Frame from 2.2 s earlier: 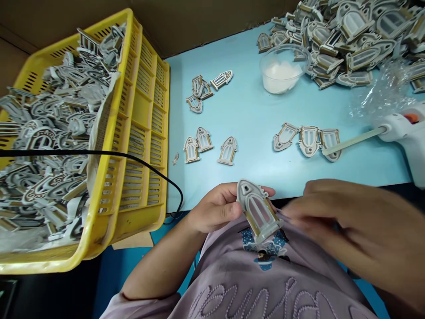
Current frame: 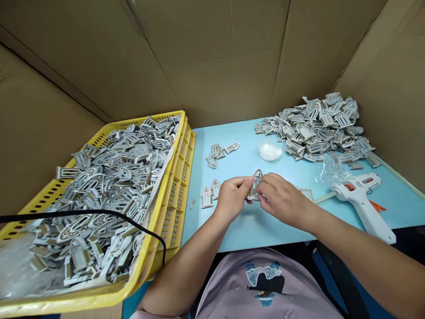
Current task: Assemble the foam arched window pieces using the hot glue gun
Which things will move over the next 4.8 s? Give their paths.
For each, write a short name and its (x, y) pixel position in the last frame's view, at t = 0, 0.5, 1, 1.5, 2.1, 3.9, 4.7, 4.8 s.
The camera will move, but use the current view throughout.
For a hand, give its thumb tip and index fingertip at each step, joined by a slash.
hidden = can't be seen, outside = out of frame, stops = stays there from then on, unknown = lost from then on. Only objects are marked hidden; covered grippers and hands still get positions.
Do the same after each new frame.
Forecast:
gray foam arched window piece: (256, 185) (243, 175) (247, 181) (244, 180) (241, 178) stops
gray foam arched window piece: (277, 193) (277, 193) (277, 193) (277, 193) (283, 210) (273, 208) (255, 186) (254, 187)
left hand: (257, 177)/(253, 195) (236, 168)/(240, 184) (242, 174)/(244, 188) (257, 184)/(251, 175) (280, 222)/(293, 191) (264, 228)/(274, 196) (250, 196)/(248, 180) (260, 196)/(258, 174)
right hand: (262, 195)/(260, 200) (274, 159)/(274, 166) (256, 193)/(261, 200) (339, 198)/(339, 215) (300, 224)/(288, 197) (338, 201)/(319, 193) (391, 185)/(393, 203) (387, 185)/(387, 200)

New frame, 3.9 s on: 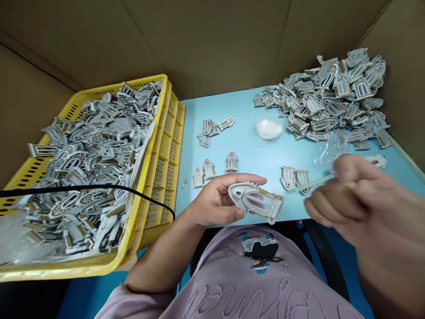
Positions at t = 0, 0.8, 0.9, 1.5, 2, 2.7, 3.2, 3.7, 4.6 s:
gray foam arched window piece: (256, 201) (249, 167) stops
gray foam arched window piece: (288, 177) (288, 177) (288, 177) (273, 172) (279, 185) (264, 181) (264, 176) (262, 178) (263, 182)
left hand: (246, 219)/(263, 182) (242, 177)/(241, 160) (253, 177)/(252, 154) (280, 182)/(267, 176) (267, 183)/(289, 192) (264, 194)/(275, 182) (263, 186)/(273, 181) (263, 193)/(269, 176) (263, 196)/(270, 193)
right hand: (339, 195)/(317, 181) (407, 174)/(402, 195) (403, 174)/(397, 192) (314, 183)/(306, 180) (288, 175)/(284, 178) (274, 197)/(272, 205) (279, 189)/(281, 198) (270, 189)/(268, 194) (267, 190)/(265, 194)

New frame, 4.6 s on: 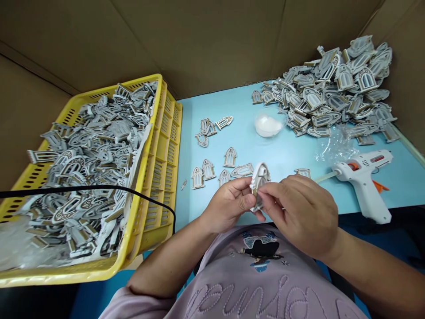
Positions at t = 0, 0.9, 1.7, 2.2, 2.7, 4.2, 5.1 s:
gray foam arched window piece: (259, 185) (254, 172) hidden hidden hidden hidden hidden
gray foam arched window piece: (303, 174) (303, 174) (283, 160) (271, 183) (248, 186) (251, 182) (252, 184)
left hand: (260, 200)/(269, 195) (249, 172)/(250, 175) (280, 171)/(278, 158) (274, 203)/(272, 165) (239, 192)/(260, 177) (246, 192)/(258, 189) (245, 194)/(261, 185)

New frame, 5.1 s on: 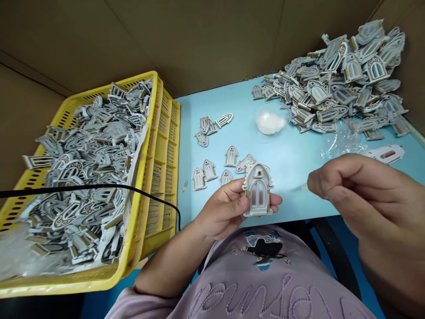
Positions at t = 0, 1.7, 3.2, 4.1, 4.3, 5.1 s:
gray foam arched window piece: (258, 190) (265, 198) hidden hidden hidden hidden
left hand: (250, 200)/(267, 188) (257, 206)/(274, 199) (259, 173)/(246, 142) (214, 184)/(232, 177) (221, 195)/(227, 193) (196, 218)/(207, 223)
right hand: (319, 189)/(320, 199) (317, 179)/(319, 199) (304, 182)/(261, 147) (233, 162)/(212, 165) (224, 164)/(206, 172) (186, 198)/(180, 194)

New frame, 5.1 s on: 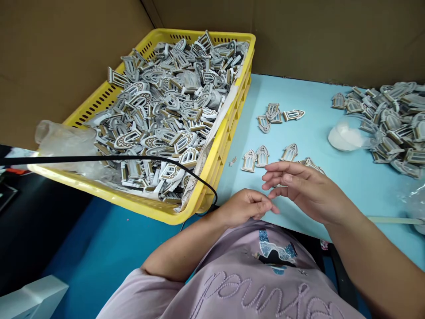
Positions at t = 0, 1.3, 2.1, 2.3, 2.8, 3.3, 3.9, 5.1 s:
gray foam arched window piece: (289, 153) (289, 153) (289, 153) (289, 153) (289, 153) (263, 157) (304, 170) hidden
gray foam arched window piece: (305, 163) (305, 163) (305, 163) (305, 163) hidden hidden (315, 172) (320, 195)
gray foam arched window piece: (316, 173) (316, 173) (316, 173) (316, 173) hidden hidden (316, 173) (316, 195)
gray foam arched window piece: hidden (330, 192) (330, 192) (330, 192) (330, 192) (330, 192) hidden (341, 204)
gray foam arched window piece: (249, 160) (249, 160) (249, 160) (249, 160) (249, 160) (236, 164) hidden (293, 153)
gray foam arched window piece: (262, 157) (262, 157) (262, 157) (262, 157) (256, 157) (250, 157) (287, 153) (292, 153)
left hand: (272, 199)/(270, 208) (238, 166)/(264, 166) (229, 180)/(250, 178) (237, 206)/(252, 208) (253, 236)/(260, 227) (261, 183)/(259, 163) (281, 164)/(285, 142) (303, 164)/(299, 149)
right hand: (282, 176)/(267, 169) (286, 176)/(284, 178) (267, 194)/(260, 198) (255, 159)/(256, 169) (231, 158)/(229, 151) (264, 167)/(256, 146) (309, 179)/(308, 155) (329, 210)/(316, 188)

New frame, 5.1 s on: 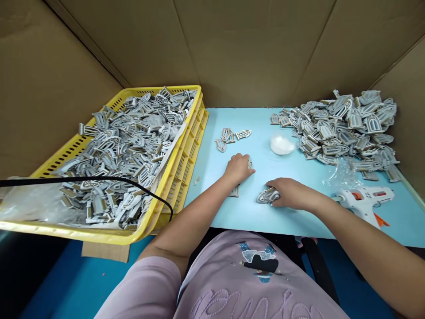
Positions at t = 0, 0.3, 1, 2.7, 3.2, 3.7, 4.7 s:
gray foam arched window piece: (268, 194) (266, 195) (269, 167) hidden hidden hidden hidden
gray foam arched window piece: (268, 195) (266, 197) (269, 169) hidden hidden hidden hidden
gray foam arched window piece: (269, 197) (267, 198) (270, 176) hidden hidden hidden hidden
gray foam arched window piece: (248, 164) (237, 163) (252, 172) (243, 182) (259, 190) hidden hidden
gray foam arched window piece: (249, 164) (237, 163) (252, 172) (242, 183) (258, 191) hidden hidden
gray foam arched window piece: (234, 191) (234, 191) (252, 174) (242, 185) (258, 192) hidden hidden
left hand: (254, 171)/(250, 160) (241, 149)/(242, 152) (249, 157)/(252, 160) (246, 193)/(244, 190) (253, 198)/(257, 197) (251, 208)/(259, 197) (80, 172)/(97, 169)
right hand: (275, 205)/(267, 189) (274, 203)/(267, 191) (262, 169)/(264, 165) (308, 127)/(310, 126) (256, 177)/(257, 175) (350, 95)/(387, 74) (141, 128)/(147, 129)

